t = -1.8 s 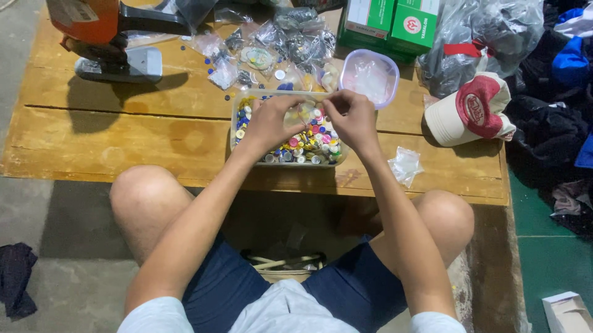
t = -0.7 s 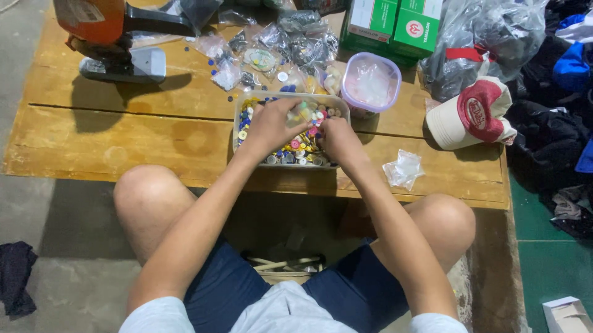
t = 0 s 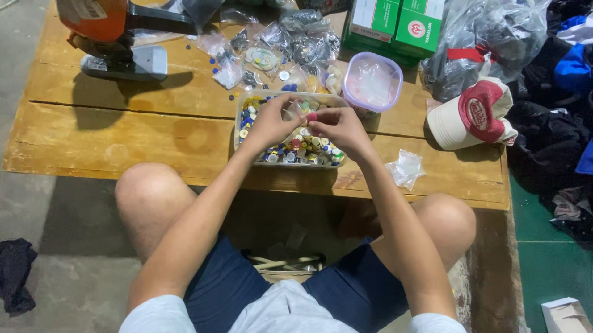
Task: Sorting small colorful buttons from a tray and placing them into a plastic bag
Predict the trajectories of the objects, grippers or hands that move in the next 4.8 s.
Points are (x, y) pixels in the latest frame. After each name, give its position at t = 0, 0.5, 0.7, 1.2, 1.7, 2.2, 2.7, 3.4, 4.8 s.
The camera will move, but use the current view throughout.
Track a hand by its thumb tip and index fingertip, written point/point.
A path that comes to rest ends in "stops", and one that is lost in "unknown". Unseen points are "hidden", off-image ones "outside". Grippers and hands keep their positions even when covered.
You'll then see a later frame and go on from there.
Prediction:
small clear plastic bag: (294, 111) (291, 109) (292, 107) (291, 114) (294, 118) (302, 116) (306, 118) (305, 117) (266, 82)
left hand: (303, 120)/(305, 101) (303, 118)/(303, 104) (301, 117)/(302, 103) (296, 124)/(295, 110) (296, 128)/(297, 113) (306, 129)/(304, 108) (305, 131)/(309, 106) (306, 131)/(309, 107) (277, 77)/(275, 79)
right hand: (307, 124)/(306, 117) (314, 121)/(307, 110) (313, 125)/(314, 104) (323, 136)/(315, 133) (315, 143)/(311, 139) (317, 113)/(318, 105) (316, 116)/(317, 105) (316, 116)/(315, 104) (323, 146)/(322, 137)

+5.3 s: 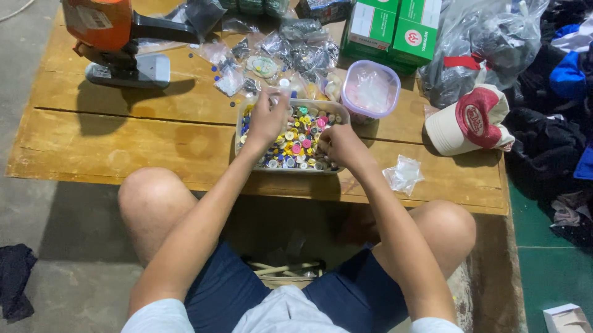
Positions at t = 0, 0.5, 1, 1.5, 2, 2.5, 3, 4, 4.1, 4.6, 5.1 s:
small clear plastic bag: (276, 97) (298, 112) (294, 111) (297, 110) (297, 108) (293, 99) (291, 96) (298, 109) (297, 107) (293, 106) (297, 108)
white button: hidden (314, 122) (311, 121) (313, 117) (313, 115) (310, 118) (306, 112) (314, 111) (316, 106) (314, 113) (316, 112)
left hand: (287, 92)/(284, 94) (311, 120)/(306, 108) (308, 116)/(304, 109) (310, 114)/(303, 103) (310, 114)/(304, 110) (308, 112)/(300, 112) (311, 105)/(304, 113) (315, 118)/(306, 107) (310, 114)/(301, 105) (311, 112)/(306, 103) (315, 115)/(312, 103)
right hand: (323, 147)/(322, 147) (308, 129)/(310, 110) (309, 127)/(313, 112) (312, 122)/(316, 111) (314, 119)/(317, 111) (308, 124)/(314, 108) (311, 114)/(314, 104) (315, 110)/(318, 102) (317, 111)/(319, 102) (316, 114)/(319, 105) (320, 112)/(320, 108)

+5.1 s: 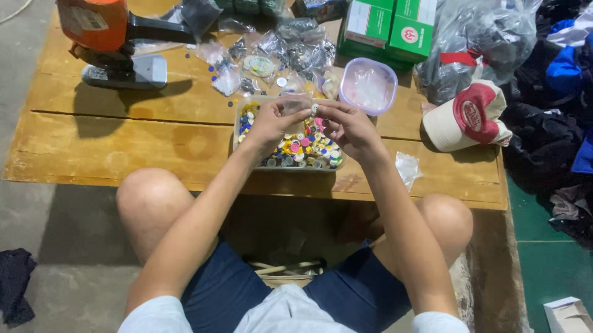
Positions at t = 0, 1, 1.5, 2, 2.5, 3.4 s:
small clear plastic bag: (295, 105) (294, 105) (289, 102) (300, 116) (280, 90) (301, 113)
white button: (314, 109) (314, 108) (314, 109) (319, 117) (315, 119) (326, 109)
left hand: (313, 112)/(309, 100) (313, 114)/(308, 101) (305, 112)/(301, 103) (316, 113)/(315, 107) (298, 91)/(305, 94) (303, 102)/(313, 100)
right hand: (318, 108)/(317, 105) (316, 108)/(316, 102) (316, 112)/(318, 106) (314, 120)/(313, 116) (323, 122)/(310, 106) (336, 119)/(324, 100)

